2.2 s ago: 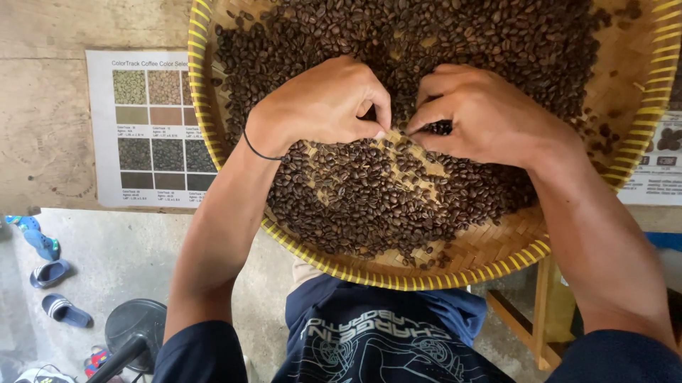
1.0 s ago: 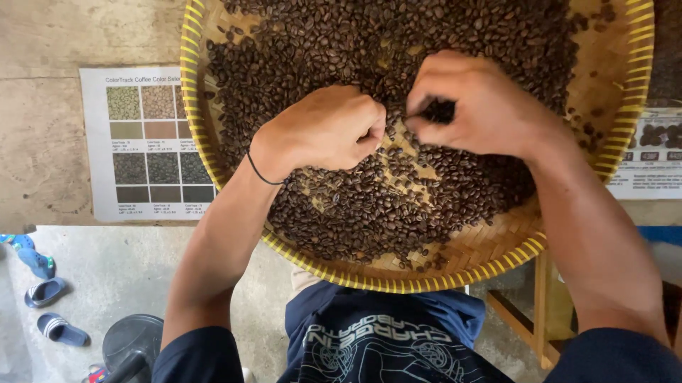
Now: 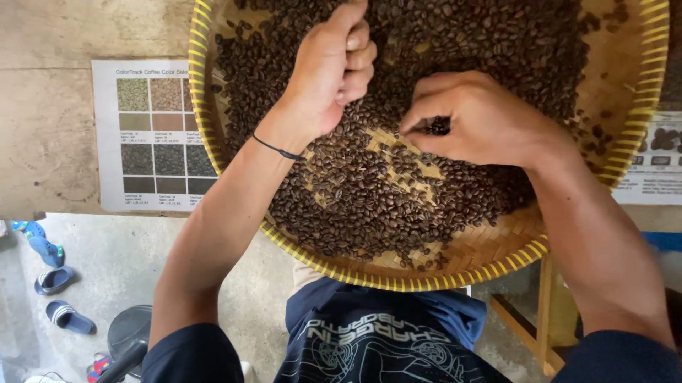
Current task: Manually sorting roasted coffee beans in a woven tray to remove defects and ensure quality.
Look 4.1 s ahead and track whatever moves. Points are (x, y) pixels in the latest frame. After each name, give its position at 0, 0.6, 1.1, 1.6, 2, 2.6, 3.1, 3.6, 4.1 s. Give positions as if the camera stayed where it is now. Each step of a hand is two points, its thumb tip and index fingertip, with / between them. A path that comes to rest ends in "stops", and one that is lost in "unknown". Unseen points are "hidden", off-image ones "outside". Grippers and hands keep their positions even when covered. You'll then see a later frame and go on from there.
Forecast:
pile of roasted coffee beans: (396, 106) (396, 106) (396, 106) (394, 105) (397, 99) (400, 92) (395, 92) (395, 84) (400, 102)
left hand: (365, 3)/(345, 49) (374, 17)/(362, 60) (391, 33)/(385, 82) outside/(308, 33) outside (324, 3)/(320, 24) (341, 48)/(330, 44) outside/(311, 9) outside
right hand: (408, 138)/(402, 132) (397, 144)/(400, 139) (376, 91)/(381, 80) (353, 195)/(311, 157) (426, 50)/(404, 29) (452, 2)/outside (381, 77)/(360, 21) (367, 163)/(338, 134) (453, 2)/(407, 4)

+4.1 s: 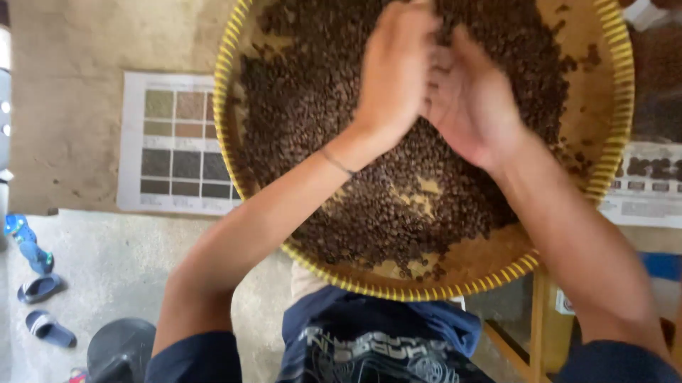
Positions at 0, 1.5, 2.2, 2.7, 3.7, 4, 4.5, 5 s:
pile of roasted coffee beans: (403, 128) (403, 128) (407, 107) (401, 114) (401, 117) (405, 114) (405, 107) (401, 110)
left hand: (413, 20)/(431, 31) (410, 93)/(389, 40) (337, 72)/(358, 32) (332, 53)/(350, 42) (360, 66)/(360, 24) (433, 123)/(418, 59) (457, 171)/(459, 119) (469, 192)/(490, 170)
right hand: (453, 36)/(415, 35) outside (445, 30)/outside (385, 78)/(356, 49) (438, 153)/(439, 98) (445, 150)/(457, 88) (472, 121)/(471, 86) (486, 114)/(473, 100)

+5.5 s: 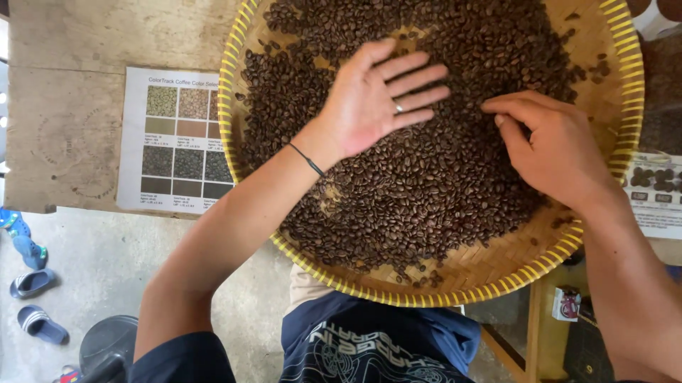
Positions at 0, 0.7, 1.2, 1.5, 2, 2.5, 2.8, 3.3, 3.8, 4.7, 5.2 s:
pile of roasted coffee beans: (409, 126) (411, 127) (410, 124) (410, 116) (416, 108) (428, 106) (419, 115) (408, 115) (407, 115) (413, 113) (406, 118)
left hand: (394, 45)/(433, 54) (358, 38)/(376, 26) (348, 54)/(361, 16) (355, 59)/(358, 14) (354, 47)/(359, 12) (368, 48)/(373, 14) (389, 69)/(391, 34) (311, 12)/outside (298, 10)/outside (302, 15)/outside (312, 16)/outside
right hand: (502, 118)/(485, 106) (460, 126)/(456, 78) (485, 76)/(454, 58) (515, 18)/outside (377, 93)/(392, 33) (401, 145)/(371, 127) (461, 44)/(430, 24) outside outside (364, 187)/(348, 131) (440, 74)/(413, 59)

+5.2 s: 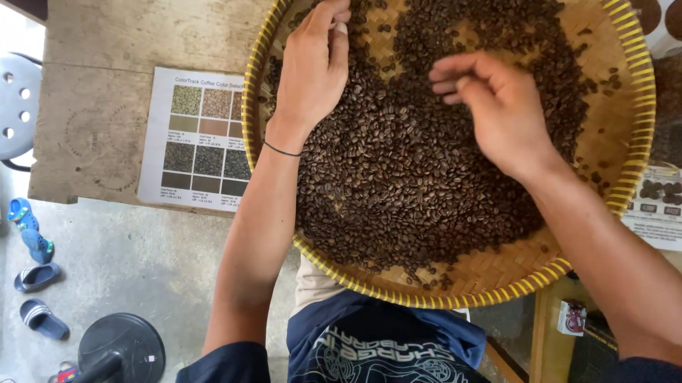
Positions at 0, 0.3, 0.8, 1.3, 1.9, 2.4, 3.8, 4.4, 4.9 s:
left hand: (340, 27)/(351, 8) (363, 39)/(376, 24) (379, 107)/(388, 97) (358, 106)/(372, 98) (371, 105)/(374, 105) (360, 116)/(376, 118) (411, 107)/(417, 103) (383, 117)/(394, 107) (379, 87)/(370, 88)
right hand: (459, 85)/(434, 71) (453, 84)/(437, 66) (418, 105)/(408, 92) (409, 111)/(407, 105) (428, 93)/(429, 89) (399, 121)/(394, 113) (448, 108)/(454, 124) (463, 104)/(458, 102) (421, 125)/(413, 119)

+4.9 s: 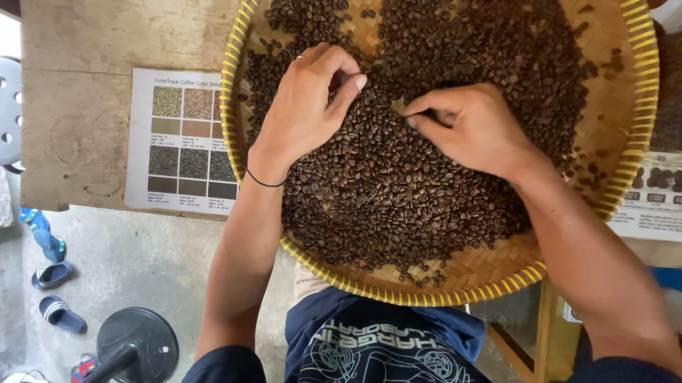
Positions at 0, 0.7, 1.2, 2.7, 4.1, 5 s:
left hand: (363, 80)/(353, 82) (350, 113)/(360, 115) (359, 113)/(361, 108) (330, 57)/(342, 43) (373, 115)/(378, 116) (360, 96)/(362, 86)
right hand: (410, 118)/(402, 112) (404, 119)/(404, 112) (421, 96)/(422, 98) (415, 124)/(410, 118) (419, 128)/(403, 124) (416, 128)/(403, 118)

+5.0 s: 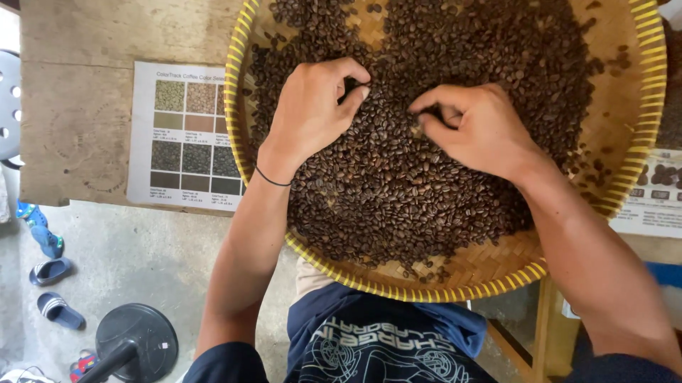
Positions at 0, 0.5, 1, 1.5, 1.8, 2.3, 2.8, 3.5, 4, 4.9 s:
left hand: (366, 92)/(367, 82) (363, 95)/(363, 97) (343, 70)/(352, 71) (344, 58)/(348, 48) (348, 65)/(354, 52) (356, 62)/(355, 61) (471, 114)/(472, 101) (378, 24)/(380, 33) (376, 46)/(374, 43) (387, 58)/(376, 53)
right hand: (421, 124)/(408, 114) (408, 133)/(397, 128) (382, 154)/(375, 148) (466, 58)/(456, 81) (466, 73)/(448, 70) (463, 68)/(448, 75) (451, 57)/(427, 87) (466, 54)/(496, 93) (458, 54)/(485, 94) (459, 54)/(485, 93)

